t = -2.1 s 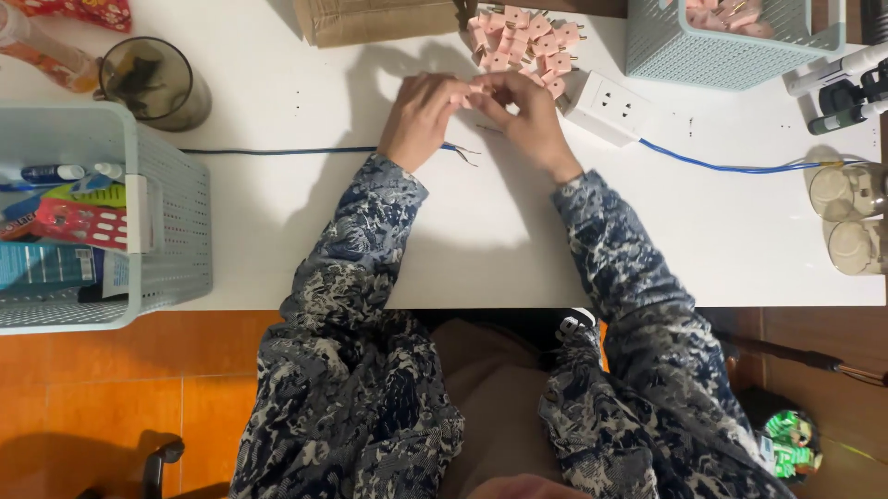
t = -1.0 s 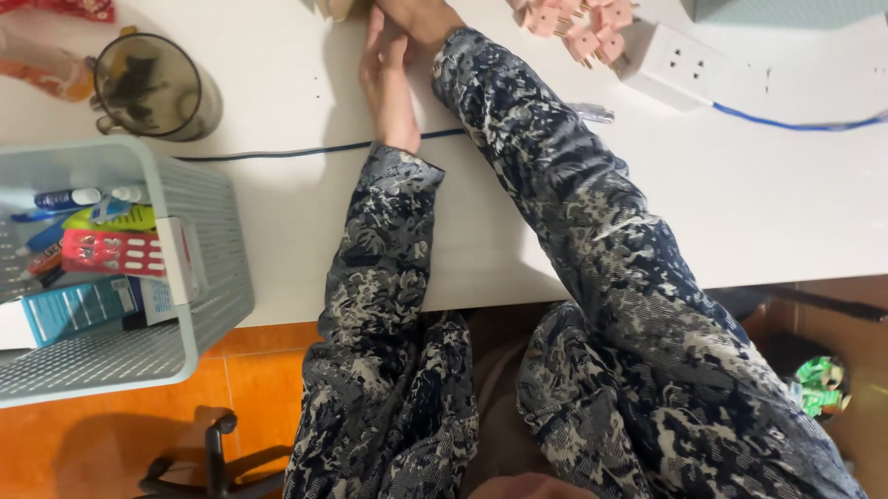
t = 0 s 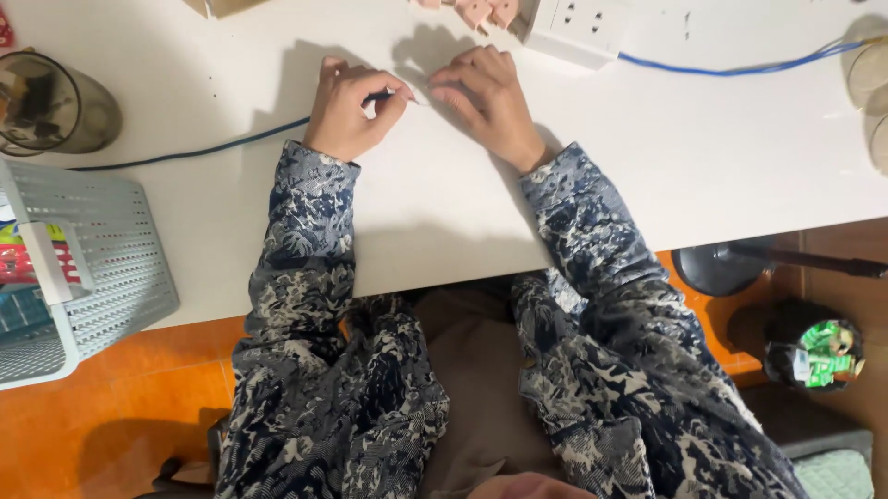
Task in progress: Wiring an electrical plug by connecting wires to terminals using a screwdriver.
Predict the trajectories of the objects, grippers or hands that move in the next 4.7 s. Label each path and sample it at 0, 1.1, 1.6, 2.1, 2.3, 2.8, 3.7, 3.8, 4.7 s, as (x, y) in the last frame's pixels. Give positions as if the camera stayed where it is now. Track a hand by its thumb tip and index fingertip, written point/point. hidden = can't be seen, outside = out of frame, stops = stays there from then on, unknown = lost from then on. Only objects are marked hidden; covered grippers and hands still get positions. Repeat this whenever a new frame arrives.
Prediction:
blue cable with stripped ends: (239, 141) (231, 163) (228, 161) (229, 159) (227, 160) (235, 159) (242, 151) (243, 147) (229, 156)
right hand: (435, 98)/(432, 79) (431, 109)/(434, 94) (435, 101)/(437, 103) (437, 97)/(438, 95) (437, 96)/(438, 93) (434, 100)/(433, 95) (441, 86)/(438, 77) (435, 92)/(437, 79) (429, 102)/(431, 101)

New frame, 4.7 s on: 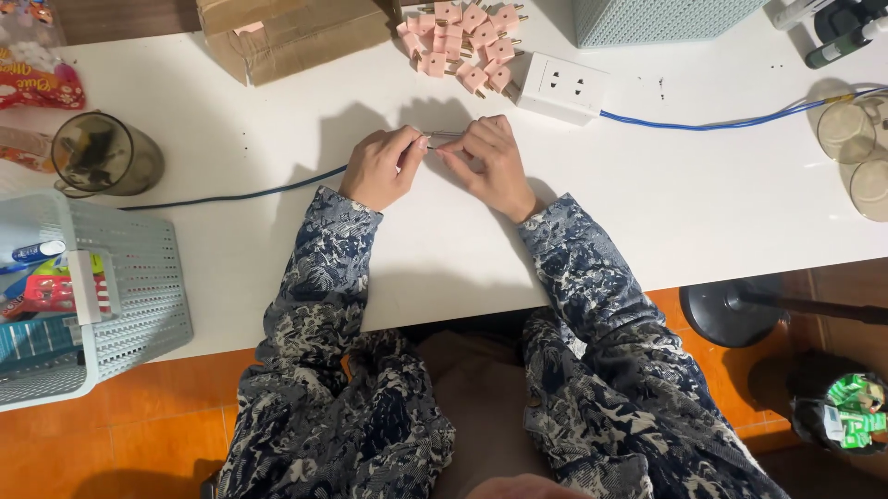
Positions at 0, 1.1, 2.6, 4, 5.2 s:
blue cable with stripped ends: (264, 191) (271, 173) stops
clear-handled screwdriver: hidden (497, 111) (465, 135) (453, 145) (454, 141)
pink plug body with brass pins: hidden (418, 79) (437, 160) stops
left hand: (425, 141)/(419, 151) (413, 120)/(415, 89) (444, 167)/(439, 151) (440, 175)/(442, 156) (435, 175)/(435, 161)
right hand: (438, 152)/(440, 152) (502, 87)/(497, 91) (457, 144)/(467, 125) (451, 150)/(444, 127) (453, 147)/(442, 122)

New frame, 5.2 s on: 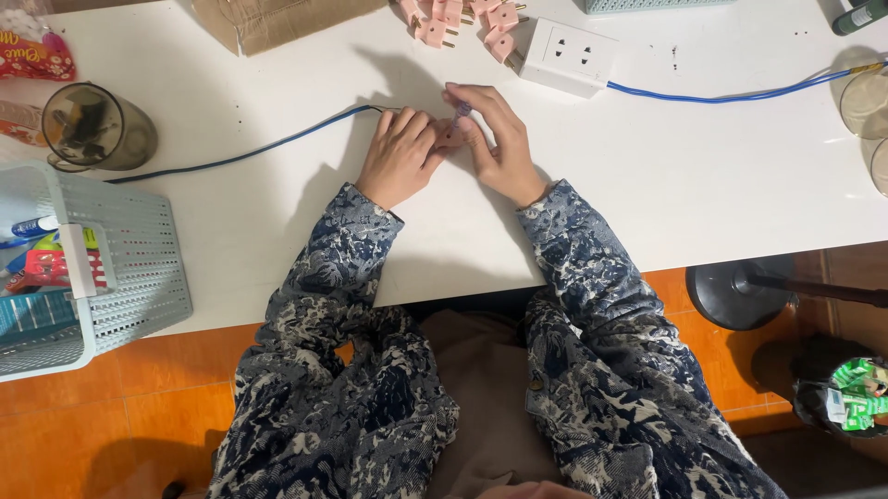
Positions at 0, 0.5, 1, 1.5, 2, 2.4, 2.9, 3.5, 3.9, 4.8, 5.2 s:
clear-handled screwdriver: (461, 112) (462, 112) (528, 119) (521, 146) (511, 129) (513, 120) (516, 127) (514, 127) (512, 120) (505, 94) (490, 90)
pink plug body with brass pins: (447, 134) (448, 132) (464, 120) (370, 88) (390, 78) (418, 98) (457, 134) stops
small metal screw: hidden hidden (459, 123) (459, 123) (459, 123) (447, 103) (440, 105) (431, 107) stops
left hand: (440, 149)/(441, 134) (443, 146)/(438, 136) (447, 107)/(458, 89) (353, 78)/(360, 83) (368, 72)/(376, 72) (398, 87)/(408, 80) (457, 149)/(448, 102) (451, 142)/(444, 131) (456, 146)/(436, 133) (468, 142)/(463, 124) (466, 140)/(456, 129)
right hand: (459, 120)/(449, 91) (458, 115)/(457, 89) (500, 104)/(511, 106) (473, 149)/(462, 144) (470, 127)/(458, 115) (463, 115)/(462, 108) (461, 146)/(465, 120) (459, 146)/(459, 120) (465, 135)/(465, 106) (506, 79)/(508, 80) (495, 90)/(485, 77)

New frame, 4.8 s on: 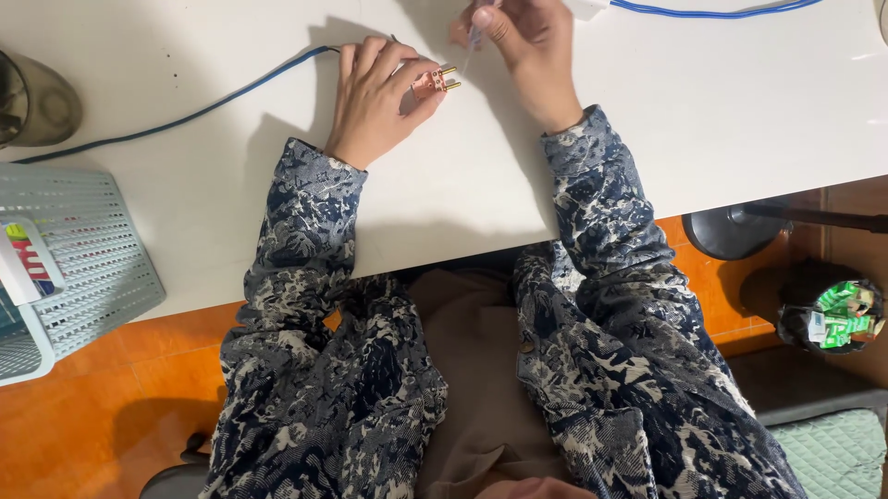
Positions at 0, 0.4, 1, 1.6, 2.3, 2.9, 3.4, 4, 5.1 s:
blue cable with stripped ends: (197, 114) (197, 114) (197, 114) (197, 114) (197, 114) (197, 114) (197, 114) (192, 143) (227, 153)
clear-handled screwdriver: (476, 30) (455, 28) (448, 48) (424, 137) (428, 98) (481, 31) (455, 23) hidden (466, 27)
pink plug body with brass pins: (431, 82) (427, 82) (423, 82) (422, 135) (414, 109) (413, 104) (413, 104) (413, 104) (421, 95)
left hand: (440, 92)/(432, 70) (437, 89)/(424, 76) (439, 95)/(417, 79) (432, 140)/(415, 117) (429, 111)/(411, 93) (417, 81)/(404, 58) (346, 49)/(340, 25) (340, 55)/(342, 69) (412, 106)/(394, 88)
right hand: (475, 11)/(478, 12) (463, 27)/(450, 10) (442, 56)/(435, 15) (437, 125)/(427, 92) (419, 90)/(410, 50) (479, 27)/outside (479, 26)/(472, 9) (438, 56)/(434, 45) (439, 84)/(439, 68)

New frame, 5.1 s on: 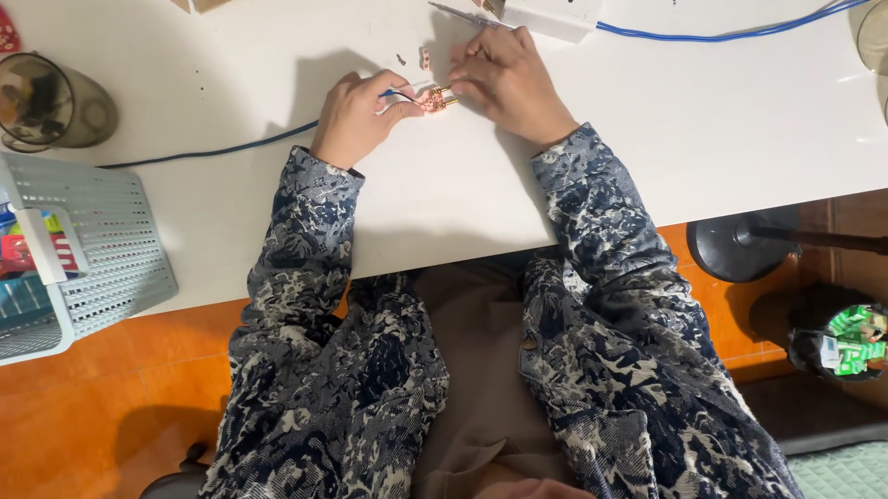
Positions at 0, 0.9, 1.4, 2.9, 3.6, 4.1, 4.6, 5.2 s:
blue cable with stripped ends: (250, 143) (236, 149) (225, 166) (219, 145) (223, 148) (229, 145) (234, 144) (242, 143)
left hand: (424, 111)/(408, 94) (411, 95)/(420, 86) (419, 99)/(427, 94) (408, 85)/(399, 102) (415, 91)/(403, 109) (418, 95)/(410, 99) (425, 116)/(419, 102) (414, 114)/(421, 100)
right hand: (450, 90)/(451, 75) (439, 99)/(442, 88) (433, 105)/(433, 95) (440, 86)/(437, 80) (436, 92)/(433, 84) (432, 97)/(430, 89) (435, 98)/(434, 90) (442, 96)/(440, 93)

